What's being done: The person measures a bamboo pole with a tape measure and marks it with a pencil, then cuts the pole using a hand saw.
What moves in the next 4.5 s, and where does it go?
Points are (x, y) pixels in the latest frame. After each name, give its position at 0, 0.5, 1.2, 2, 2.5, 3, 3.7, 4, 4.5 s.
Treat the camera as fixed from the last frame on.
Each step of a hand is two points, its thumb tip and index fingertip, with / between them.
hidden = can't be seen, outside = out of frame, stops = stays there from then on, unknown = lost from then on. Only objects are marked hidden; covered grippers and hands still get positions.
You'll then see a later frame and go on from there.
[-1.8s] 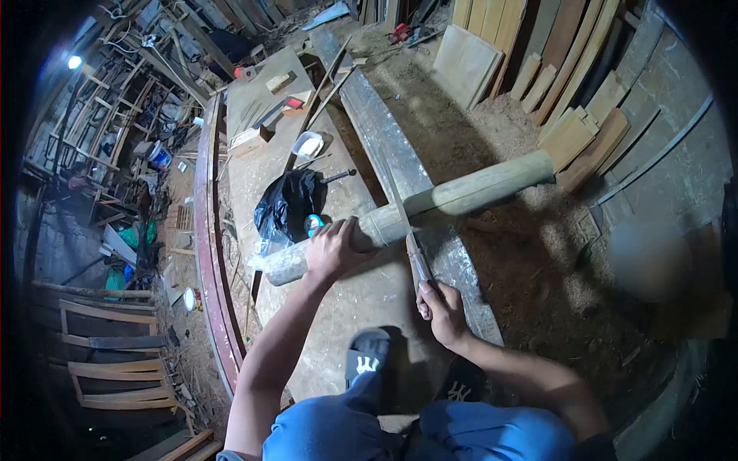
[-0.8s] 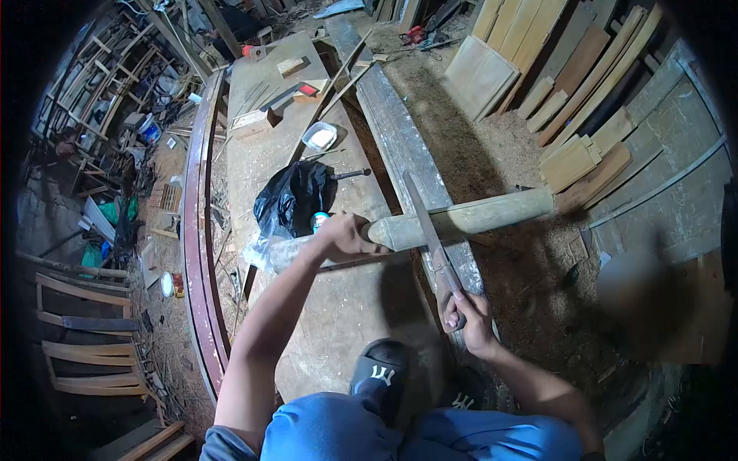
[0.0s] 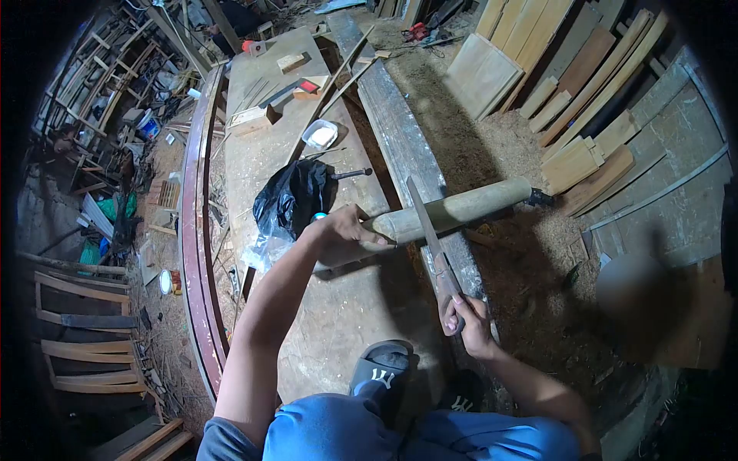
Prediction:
thick bamboo pole: (413, 222) (414, 250) (417, 263) (385, 228) (380, 239) (393, 227) (388, 234) (385, 231) (384, 229)
hand saw: (437, 254) (430, 260) (422, 275) (413, 267) (413, 274) (408, 269) (392, 261) (400, 250) (389, 261)
left hand: (381, 238)/(369, 222) (383, 276)/(372, 242) (378, 295)/(368, 256) (350, 263)/(339, 226) (340, 274)/(333, 233) (367, 260)/(349, 231) (368, 262)/(352, 229) (366, 259)/(352, 224) (362, 261)/(354, 220)
right hand: (456, 294)/(452, 313) (449, 300)/(445, 317) (446, 314)/(442, 333) (438, 309)/(436, 325) (439, 316)/(436, 333) (437, 311)/(434, 328) (416, 290)/(422, 308) (421, 286)/(423, 306) (407, 299)/(408, 321)

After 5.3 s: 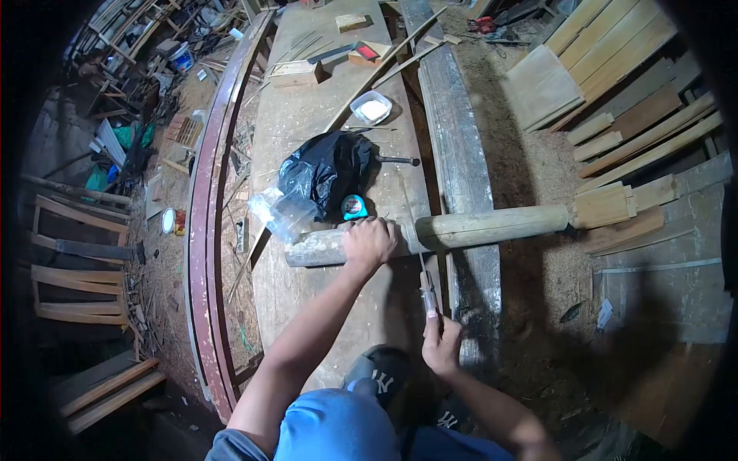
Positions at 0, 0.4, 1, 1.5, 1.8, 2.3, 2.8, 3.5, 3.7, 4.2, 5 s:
right hand: (430, 308)/(428, 328) (440, 307)/(444, 333) (433, 321)/(433, 333) (431, 320)/(429, 337) (432, 327)/(425, 346) (430, 311)/(426, 332) (432, 309)/(426, 332) (429, 308)/(426, 329) (432, 328)/(428, 346) (434, 301)/(428, 326) (431, 324)/(429, 342)

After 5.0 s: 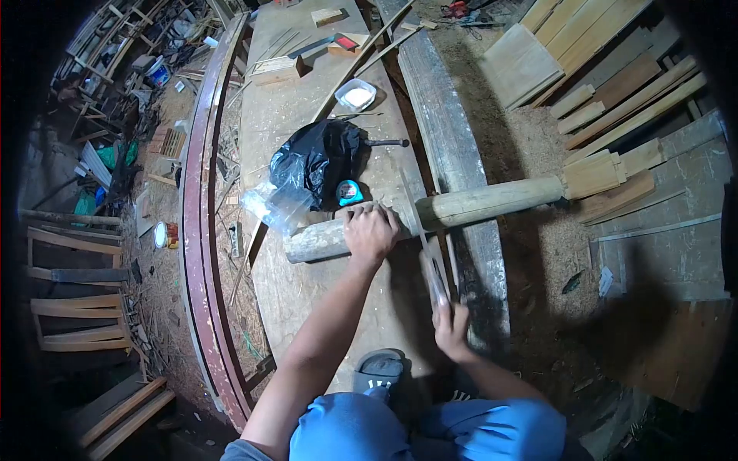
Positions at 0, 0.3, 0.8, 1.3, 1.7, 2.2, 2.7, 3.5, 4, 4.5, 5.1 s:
hand saw: (428, 254) (425, 243) (432, 280) (430, 265) (429, 258) (422, 237) (430, 280) (432, 284) (426, 259) (427, 239) (429, 264)
right hand: (440, 300)/(440, 319) (437, 278)/(435, 303) (446, 322)/(440, 343) (441, 306)/(440, 330) (440, 297)/(438, 320) (434, 275)/(431, 294) (442, 318)/(439, 336) (444, 323)/(437, 339) (436, 303)/(434, 316) (443, 276)/(438, 302) (443, 306)/(438, 326)

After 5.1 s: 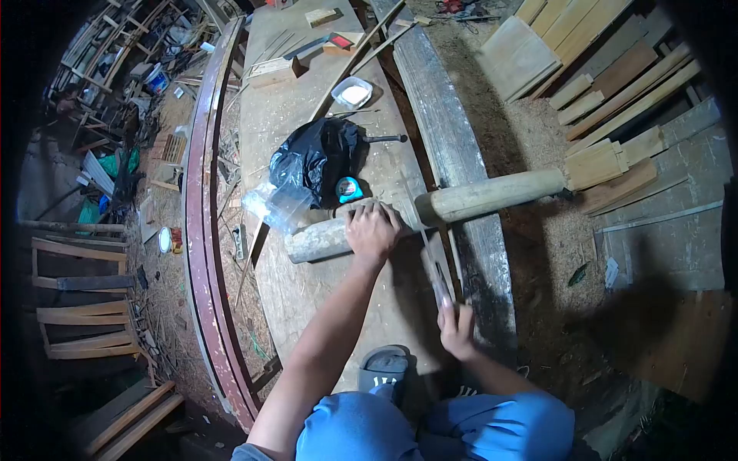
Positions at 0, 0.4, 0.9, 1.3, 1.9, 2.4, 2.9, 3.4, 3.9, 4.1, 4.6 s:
hand saw: (431, 258) (427, 244) (426, 242) (426, 240) (426, 240) (429, 254) (433, 273) (431, 262) (425, 236) (436, 272) (427, 245)
right hand: (446, 300)/(442, 320) (442, 287)/(443, 306) (438, 278)/(439, 303) (441, 281)/(441, 307) (443, 279)/(443, 308) (444, 292)/(442, 315) (443, 307)/(443, 331) (442, 301)/(441, 319) (440, 280)/(441, 300) (446, 308)/(445, 329) (439, 275)/(438, 305)

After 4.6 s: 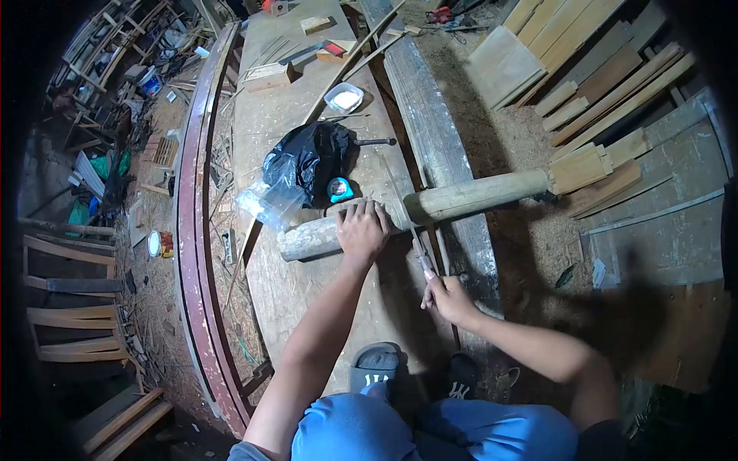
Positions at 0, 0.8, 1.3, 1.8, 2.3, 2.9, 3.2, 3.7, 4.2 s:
hand saw: (416, 240) (413, 235) (417, 248) (417, 245) (420, 259) (412, 229) (412, 229) (417, 247) (423, 269)
right hand: (428, 268)/(428, 298) (425, 273)/(419, 300) (428, 284)/(427, 309) (428, 279)/(428, 306) (430, 288)/(431, 315) (426, 266)/(427, 293) (424, 267)/(428, 294) (428, 279)/(429, 305) (433, 295)/(432, 322)

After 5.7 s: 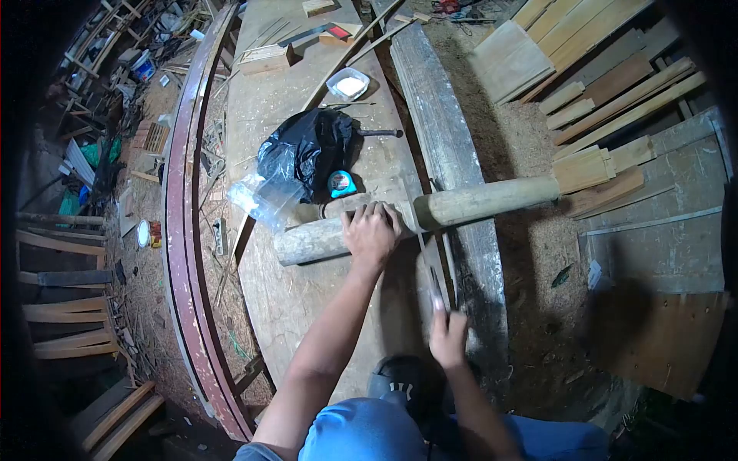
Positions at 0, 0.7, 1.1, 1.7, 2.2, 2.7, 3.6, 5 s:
hand saw: (428, 262) (431, 273) (428, 270) (424, 248) (428, 272) (423, 241) (437, 261) (422, 235)
right hand: (436, 293)/(436, 321) (439, 303)/(437, 332) (439, 301)/(434, 329) (437, 290)/(434, 317) (437, 306)/(435, 310) (434, 281)/(434, 309) (436, 308)/(442, 324) (431, 285)/(433, 293)

